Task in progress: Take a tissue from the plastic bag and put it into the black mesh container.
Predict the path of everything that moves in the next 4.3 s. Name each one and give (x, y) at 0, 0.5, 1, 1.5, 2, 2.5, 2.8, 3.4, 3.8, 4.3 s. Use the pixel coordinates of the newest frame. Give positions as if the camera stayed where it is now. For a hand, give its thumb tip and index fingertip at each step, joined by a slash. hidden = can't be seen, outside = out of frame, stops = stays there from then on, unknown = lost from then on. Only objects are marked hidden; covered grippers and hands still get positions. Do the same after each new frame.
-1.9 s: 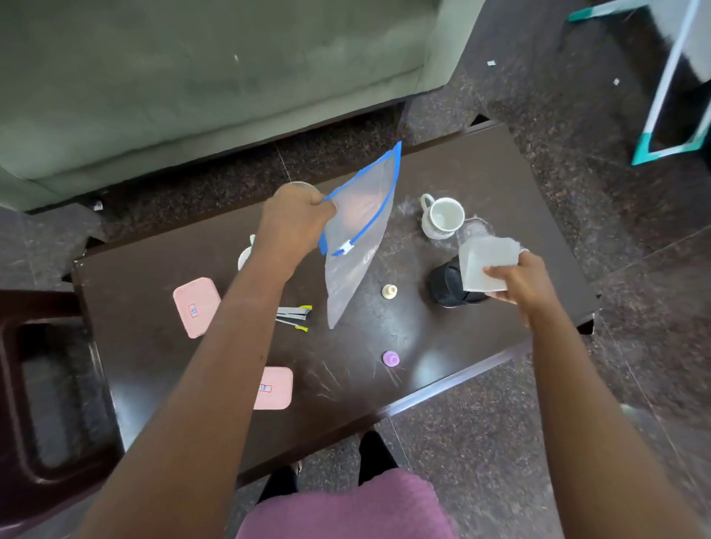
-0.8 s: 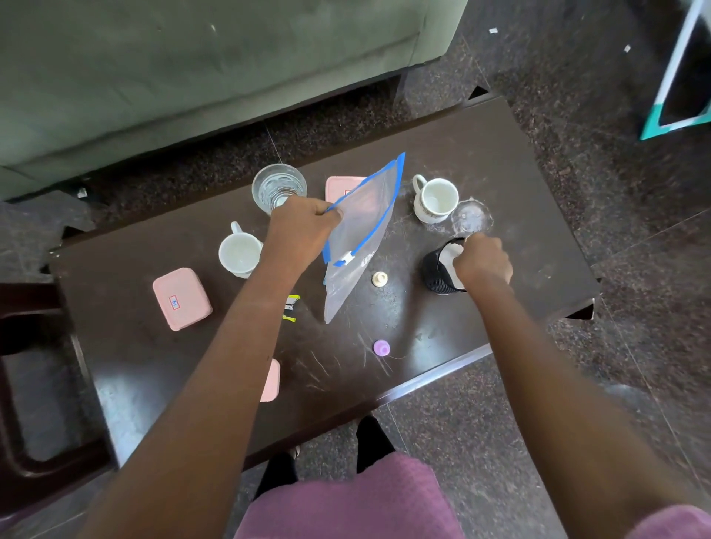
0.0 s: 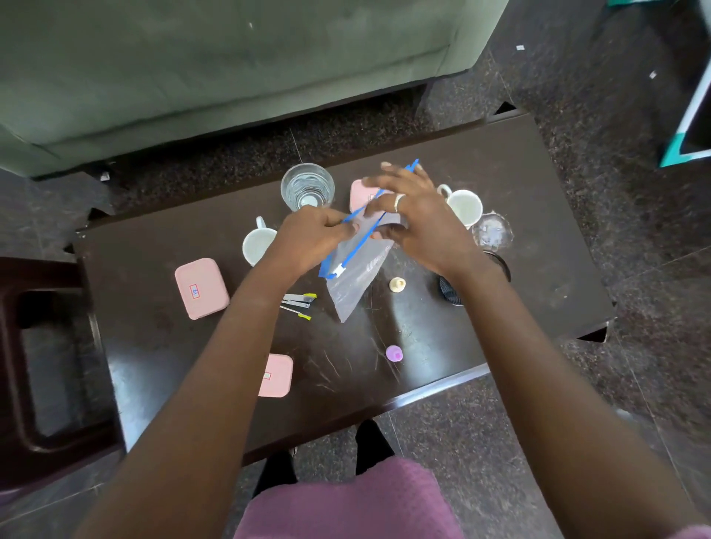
clear zip bag with blue seal: (361, 253) (334, 245) (317, 242) (301, 244) (298, 232) (292, 220) (286, 203) (275, 227) (238, 238) (118, 251)
left hand: (357, 222)/(351, 247) (278, 221)/(278, 208) (251, 220)/(248, 205) (244, 219)/(247, 214) (218, 223)/(226, 214) (195, 191)/(197, 185) (164, 183)/(184, 183) (222, 242)/(199, 210) (164, 250)/(140, 224) outside
right hand: (375, 237)/(363, 208) (337, 207)/(340, 197) (317, 209)/(326, 201) (256, 206)/(257, 207) (322, 197)/(315, 190) (358, 225)/(363, 180) (342, 214)/(337, 210) (322, 204)/(334, 163) (287, 210)/(282, 194) (117, 201)/(129, 155)

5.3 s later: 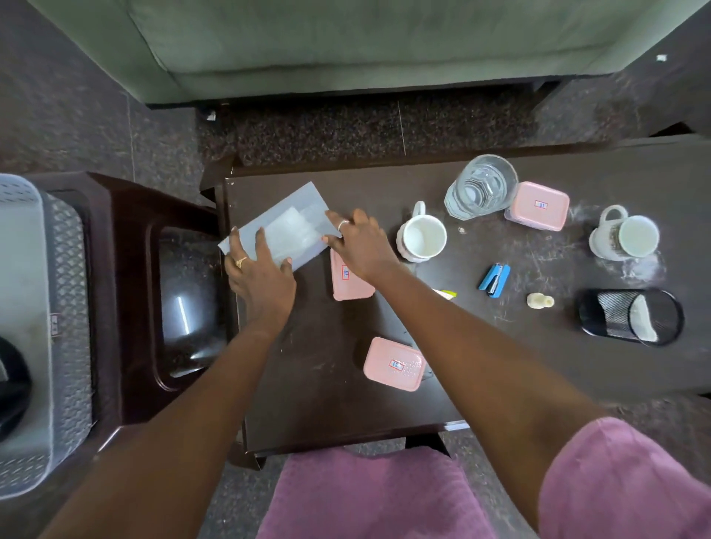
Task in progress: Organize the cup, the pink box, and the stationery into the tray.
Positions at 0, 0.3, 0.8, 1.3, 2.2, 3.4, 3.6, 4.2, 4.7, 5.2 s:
white folded tissue: (642, 318) (642, 318) (642, 318) (642, 318) (677, 222) (516, 181) (514, 181) (512, 181) (530, 188) (530, 188)
black mesh container: (631, 316) (631, 316) (631, 316) (636, 308) (659, 238) (520, 178) (519, 179) (519, 179) (525, 186) (525, 186)
pink lidded box: (538, 206) (538, 206) (538, 206) (543, 221) (546, 282) stops
left hand: (286, 259)/(260, 231) (378, 223)/(380, 189) (547, 243)/(568, 207) (538, 238)/(560, 197) (534, 230)/(558, 189) (495, 204)/(468, 148) (496, 204)/(466, 149) (498, 203)/(465, 148) (486, 225)/(455, 181) (448, 238)/(403, 209)
right hand: (328, 232)/(331, 206) (398, 230)/(396, 216) (594, 281)/(631, 249) (618, 319)/(649, 285) (646, 251)/(700, 197) (509, 210)/(524, 146) (506, 209)/(524, 146) (502, 214)/(524, 140) (526, 238)/(556, 179) (586, 234)/(648, 202)

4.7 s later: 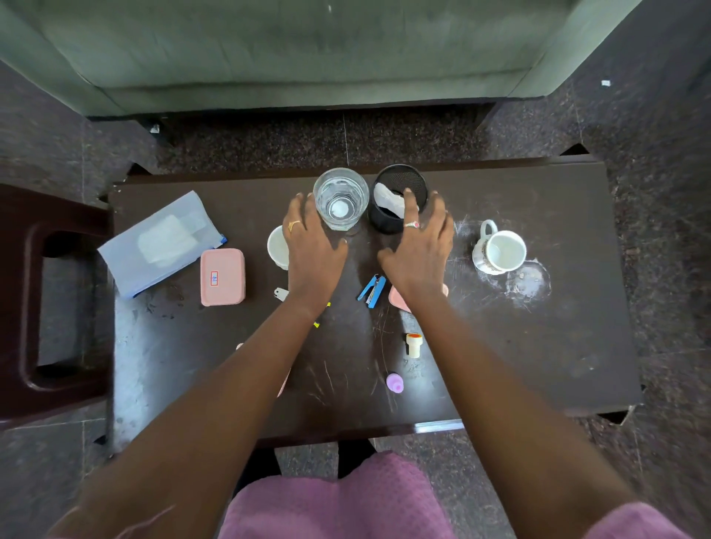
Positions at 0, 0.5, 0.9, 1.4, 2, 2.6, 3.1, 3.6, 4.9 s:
white mug: (281, 247) (294, 239) (294, 239) (295, 248) (146, 242) outside outside outside hidden
white mug: (500, 251) (498, 245) (494, 244) (471, 247) (206, 247) outside outside outside hidden
pink lidded box: (278, 380) (278, 380) (278, 380) (278, 380) (278, 380) hidden hidden hidden (253, 369)
left hand: (342, 236)/(308, 193) (318, 248)/(272, 219) (313, 245)/(272, 219) (312, 261)/(279, 231) (162, 260)/(121, 226) outside outside outside (247, 277)/(202, 256)
right hand: (388, 250)/(411, 193) (461, 248)/(516, 219) (482, 250)/(499, 236) (458, 257)/(481, 234) (199, 265)/(207, 221) outside outside outside (250, 401)/(248, 338)

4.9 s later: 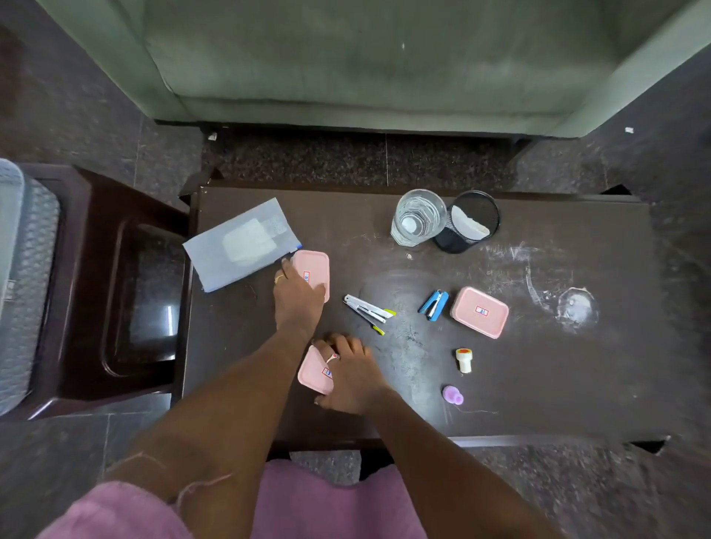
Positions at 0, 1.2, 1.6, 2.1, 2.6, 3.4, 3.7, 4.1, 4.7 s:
pink lidded box: (311, 275) outside outside outside outside hidden hidden hidden outside
pink lidded box: (319, 370) outside outside outside outside hidden hidden hidden outside
pink lidded box: (480, 311) (480, 311) (480, 311) (480, 311) (480, 311) (480, 311) (475, 307) (464, 302) (106, 221)
left hand: (322, 282)/(281, 259) outside outside outside outside (371, 284)/(385, 265) (436, 304)/(448, 281) (433, 304)/(432, 289) (50, 226)/(67, 230)
right hand: (319, 401)/(317, 340) outside outside outside outside (409, 304)/(410, 291) (468, 327)/(486, 288) (463, 323)/(484, 294) (132, 256)/(134, 192)

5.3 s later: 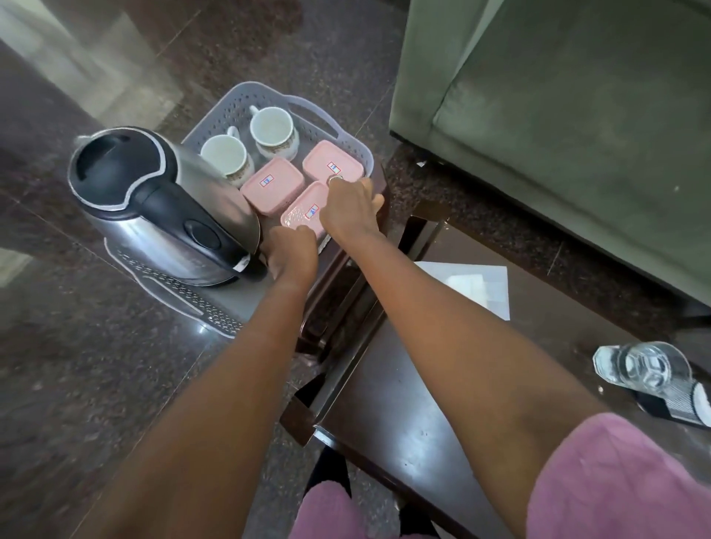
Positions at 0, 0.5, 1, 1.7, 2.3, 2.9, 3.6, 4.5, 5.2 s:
white and yellow stapler: (549, 424) (549, 424) (549, 424) (545, 430) (448, 280) (282, 221) (265, 248) (279, 266) (279, 266)
small blue stapler: (611, 453) (611, 453) (611, 453) (608, 445) (480, 313) (310, 222) hidden hidden hidden
small cream stamp: (621, 528) (621, 528) (621, 528) (621, 528) (621, 528) (621, 528) (621, 528) (621, 528) (609, 521)
left hand: (299, 232)/(287, 236) (326, 227)/(286, 229) (510, 371)/(523, 334) (527, 423)/(537, 415) (444, 295)/(432, 266) (295, 235)/(272, 218) (263, 261)/(258, 266) (537, 429)/(545, 416) outside
right hand: (335, 202)/(330, 191) (349, 243)/(357, 224) (548, 393)/(549, 385) (593, 447)/(596, 439) (466, 317)/(483, 289) (306, 237)/(307, 202) (291, 261)/(284, 260) (547, 425)/(542, 416) (610, 529)/(609, 508)

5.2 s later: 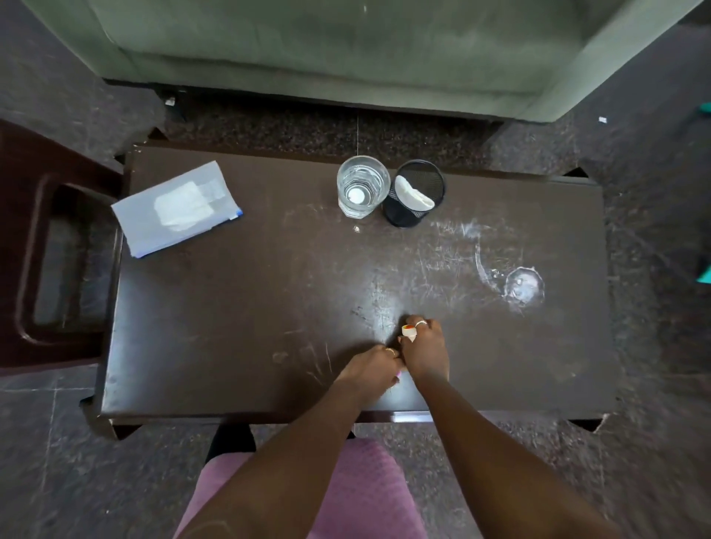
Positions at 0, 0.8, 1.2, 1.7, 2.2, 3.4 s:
clear zip bag with blue seal: (177, 208) (177, 208) (177, 208) (177, 208) (177, 208) (78, 170)
small cream stamp: (409, 331) (150, 262) outside outside stops
small purple stamp: (397, 376) (63, 258) outside outside outside outside
left hand: (395, 374)/(397, 365) (84, 266)/(85, 251) outside outside (45, 224)/(42, 194) (9, 192)/(23, 200)
right hand: (405, 337)/(405, 321) (129, 270)/(134, 264) outside outside (95, 211)/(106, 208) (142, 158)/(156, 141)

